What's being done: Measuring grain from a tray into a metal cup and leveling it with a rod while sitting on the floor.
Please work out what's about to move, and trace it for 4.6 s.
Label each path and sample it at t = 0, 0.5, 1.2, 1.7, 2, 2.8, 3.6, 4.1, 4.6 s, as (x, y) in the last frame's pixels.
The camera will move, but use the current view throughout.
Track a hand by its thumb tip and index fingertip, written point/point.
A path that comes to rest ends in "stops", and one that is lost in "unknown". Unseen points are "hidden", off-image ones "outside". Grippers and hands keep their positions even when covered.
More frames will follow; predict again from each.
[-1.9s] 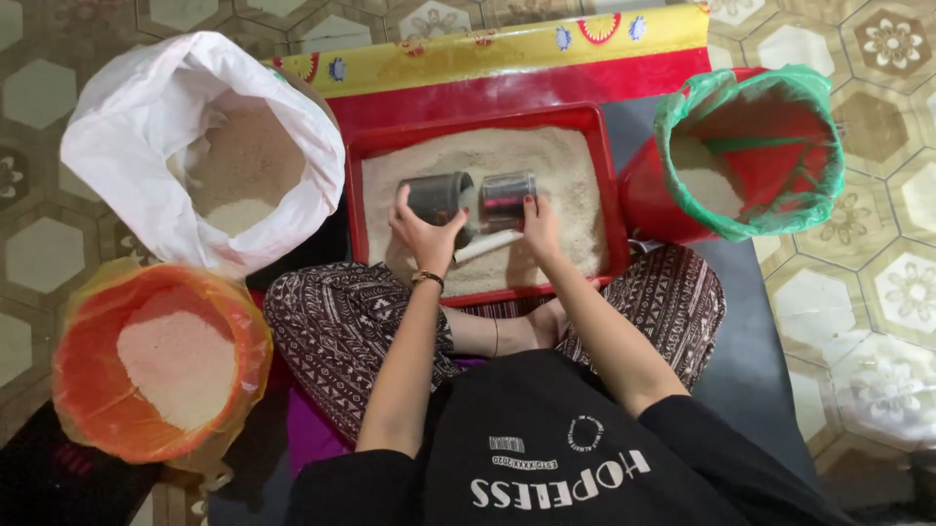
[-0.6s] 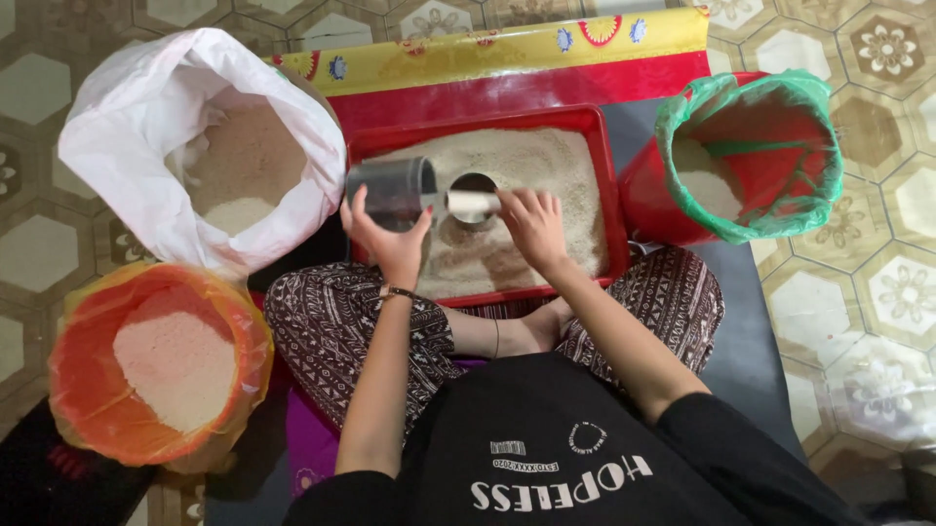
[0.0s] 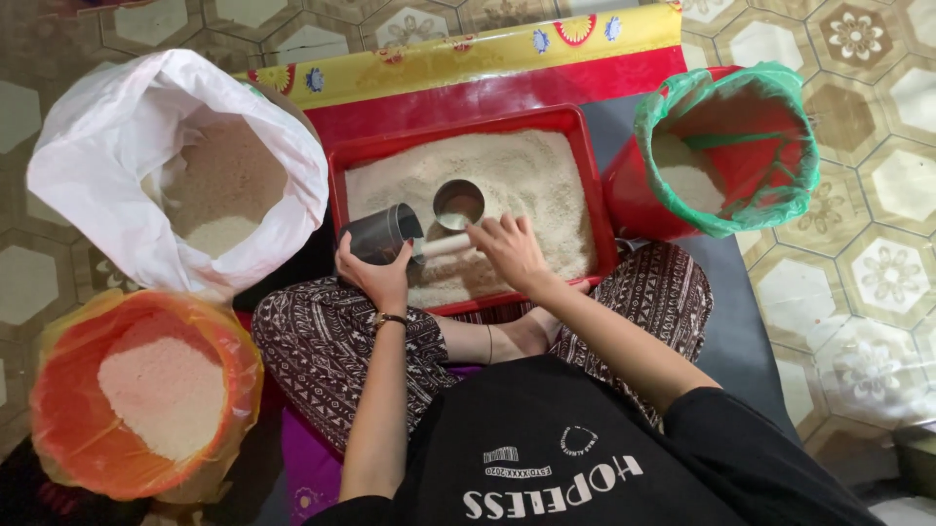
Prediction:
dark gray scoop cup: (380, 235) (383, 237) (378, 265) (388, 200) (416, 206) (418, 167) (380, 232) (384, 236) (385, 243)
shiny steel measuring cup: (458, 206) (487, 194) (651, 165) (522, 181) (493, 193) (466, 199) (466, 199) (466, 199) (525, 180)
white leveling rod: (455, 243) (481, 254) (481, 254) (481, 254) (481, 254) (466, 247) (466, 170) (471, 255) (480, 252)
left hand: (412, 243)/(348, 230) (413, 248)/(352, 233) (392, 267)/(342, 254) (424, 217)/(369, 185) (450, 222)/(389, 193) (453, 204)/(408, 161) (416, 241)/(355, 224) (360, 221)/(327, 226) (346, 220)/(333, 233)
right hand: (480, 245)/(467, 225) (494, 219)/(494, 221) (671, 205)/(654, 190) (530, 194)/(527, 195) (515, 190)/(510, 195) (483, 251)/(477, 232) (485, 180)/(485, 167) (487, 248)/(483, 224) (538, 211)/(537, 203)

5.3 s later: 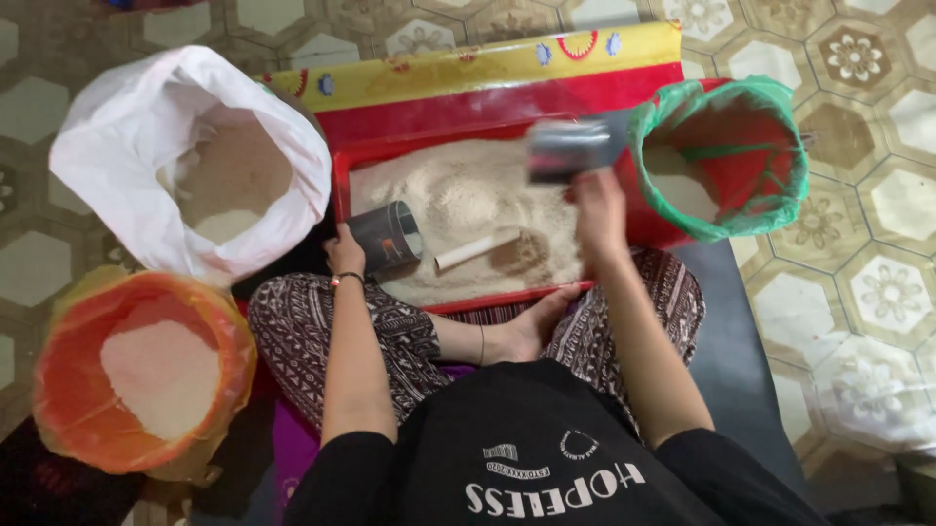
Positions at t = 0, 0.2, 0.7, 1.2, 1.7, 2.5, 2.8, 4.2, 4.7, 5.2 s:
shiny steel measuring cup: (570, 150) (487, 198) (486, 206) stops
left hand: (341, 220)/(338, 238) (338, 226)/(336, 241) (338, 235)/(339, 249) (342, 234)/(341, 246) (347, 235)/(347, 243) (392, 223)/(350, 219) stops
right hand: (584, 177)/(578, 177) (492, 217)/(489, 209) (621, 257)/(617, 251) (619, 256)/(621, 266) (633, 262)/(638, 270) unknown

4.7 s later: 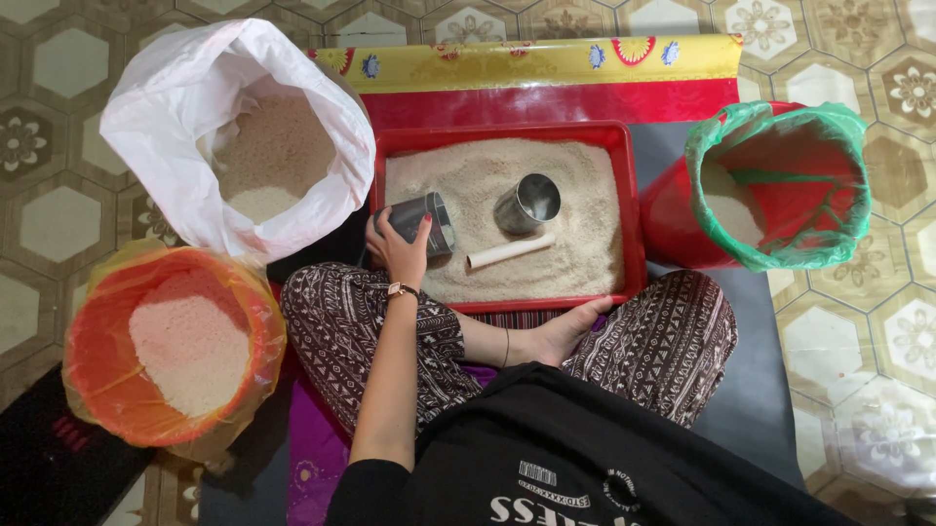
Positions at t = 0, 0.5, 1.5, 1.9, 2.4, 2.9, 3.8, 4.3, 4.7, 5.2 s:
dark gray scoop cup: (417, 225) (417, 224) (413, 223) (443, 185) (438, 210) (431, 182) (411, 215) (408, 221) stops
shiny steel measuring cup: (528, 205) (528, 205) (528, 205) (516, 207) (526, 202) (493, 205) (492, 208) (492, 208) (514, 196) (756, 157)
white leveling rod: (510, 250) (510, 250) (510, 250) (510, 250) (510, 250) (510, 250) (491, 178) (498, 260) (507, 246) (507, 246)
left hand: (431, 217)/(391, 208) (435, 218)/(391, 207) (445, 224)/(389, 207) (474, 217)/(433, 172) (463, 218)/(405, 203) (468, 213)/(402, 179) (446, 232)/(387, 204) (442, 233)/(384, 210) stops

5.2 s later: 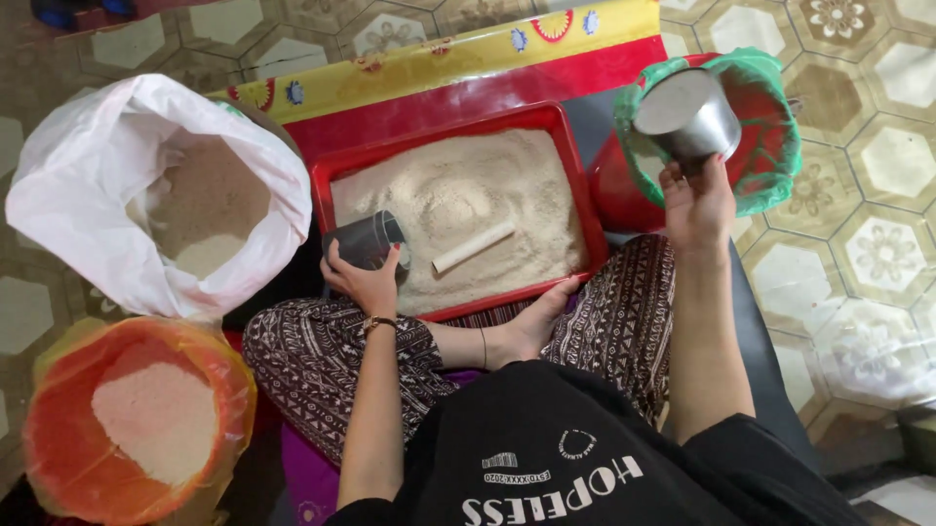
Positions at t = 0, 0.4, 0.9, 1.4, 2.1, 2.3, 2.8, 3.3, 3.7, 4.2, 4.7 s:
dark gray scoop cup: (366, 243) (384, 216) (389, 224) (391, 193) (377, 208) (377, 236) (382, 239) (383, 236) (380, 237) (381, 240) (384, 221)
shiny steel measuring cup: (687, 117) (512, 171) (469, 186) (454, 206) (454, 208) (454, 208) (454, 208) (462, 206) (568, 158) (696, 130) (503, 192)
white leveling rod: (474, 247) (474, 247) (474, 247) (474, 247) (467, 243) (457, 190) (463, 243) (475, 251) stops
left hand: (399, 247)/(336, 238) (422, 229)/(364, 207) (393, 231)/(349, 240) (434, 215)/(374, 188) (418, 226)/(350, 212) (414, 247)/(352, 233) (422, 249)/(361, 236) (420, 252)/(361, 236) (419, 253)/(361, 238) (420, 253)/(360, 239) (423, 233)/(365, 215)
right hand: (721, 150)/(706, 148) (535, 179)/(533, 180) (480, 204)/(479, 208) (464, 249)/(468, 232) (481, 245)/(477, 230) (475, 203)/(474, 192) (480, 243)/(481, 239) (470, 234)/(471, 230) (577, 198)/(570, 192) (719, 171)/(699, 164) (517, 197)/(517, 198)

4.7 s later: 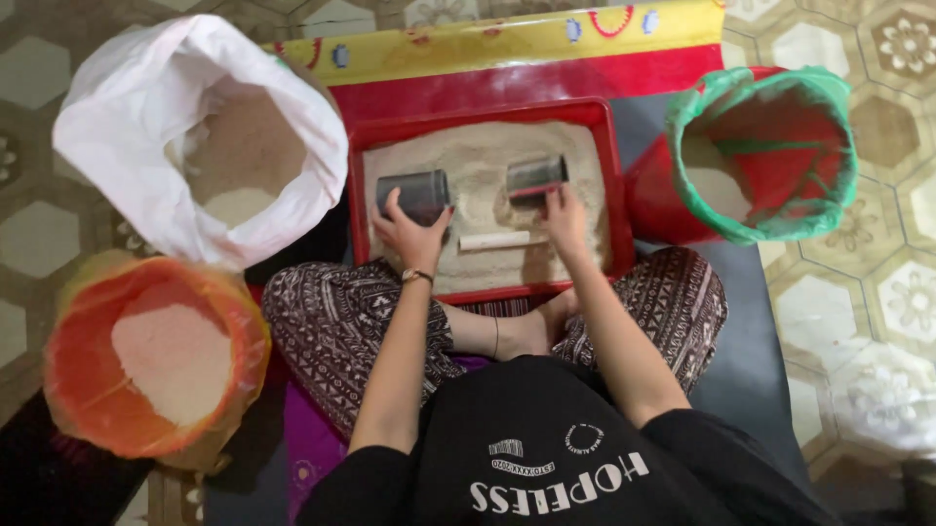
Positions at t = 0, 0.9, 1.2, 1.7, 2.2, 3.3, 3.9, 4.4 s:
dark gray scoop cup: (414, 196) (415, 199) (441, 170) (416, 179) (401, 219) (400, 220) (399, 217) (429, 193)
shiny steel measuring cup: (537, 181) (485, 201) (483, 202) (483, 202) (483, 202) (637, 142) (764, 106) (504, 205)
white leveling rod: (502, 240) (502, 240) (502, 240) (507, 224) (484, 187) (488, 248) stops
left hand: (451, 213)/(396, 188) (438, 208)/(374, 199) (475, 206)/(430, 163) (456, 198)/(395, 171) (435, 232)/(378, 212) (434, 233)/(380, 212) (433, 227)/(378, 208) (460, 209)/(411, 175)
right hand: (550, 188)/(549, 189) (484, 234)/(483, 214) (499, 255)/(497, 234) (515, 232)/(512, 213) (497, 196)/(494, 184) (643, 186)/(636, 183) (784, 152)/(758, 148) (524, 208)/(519, 216)

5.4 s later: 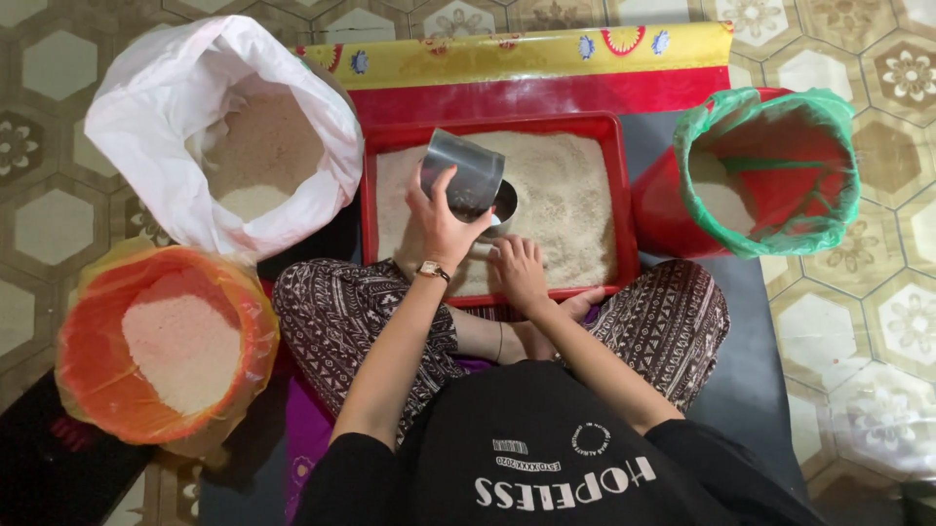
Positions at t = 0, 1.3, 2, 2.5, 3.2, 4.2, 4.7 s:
dark gray scoop cup: (462, 172) (417, 218) (417, 221) (415, 220) (441, 194) (442, 173) (434, 181)
shiny steel measuring cup: (497, 205) (497, 205) (572, 182) (777, 138) (515, 209) (487, 213) (487, 213)
left hand: (490, 210)/(454, 169) (452, 231)/(397, 211) (449, 234)/(396, 211) (448, 232)/(395, 212) (469, 214)/(420, 176) (475, 203)/(428, 157) (463, 199)/(401, 168)
right hand: (490, 261)/(496, 244) (502, 250)/(495, 225) (583, 211)/(579, 206) (803, 184)/(776, 174) (530, 212)/(526, 218) (495, 266)/(495, 246) (505, 266)/(507, 246)

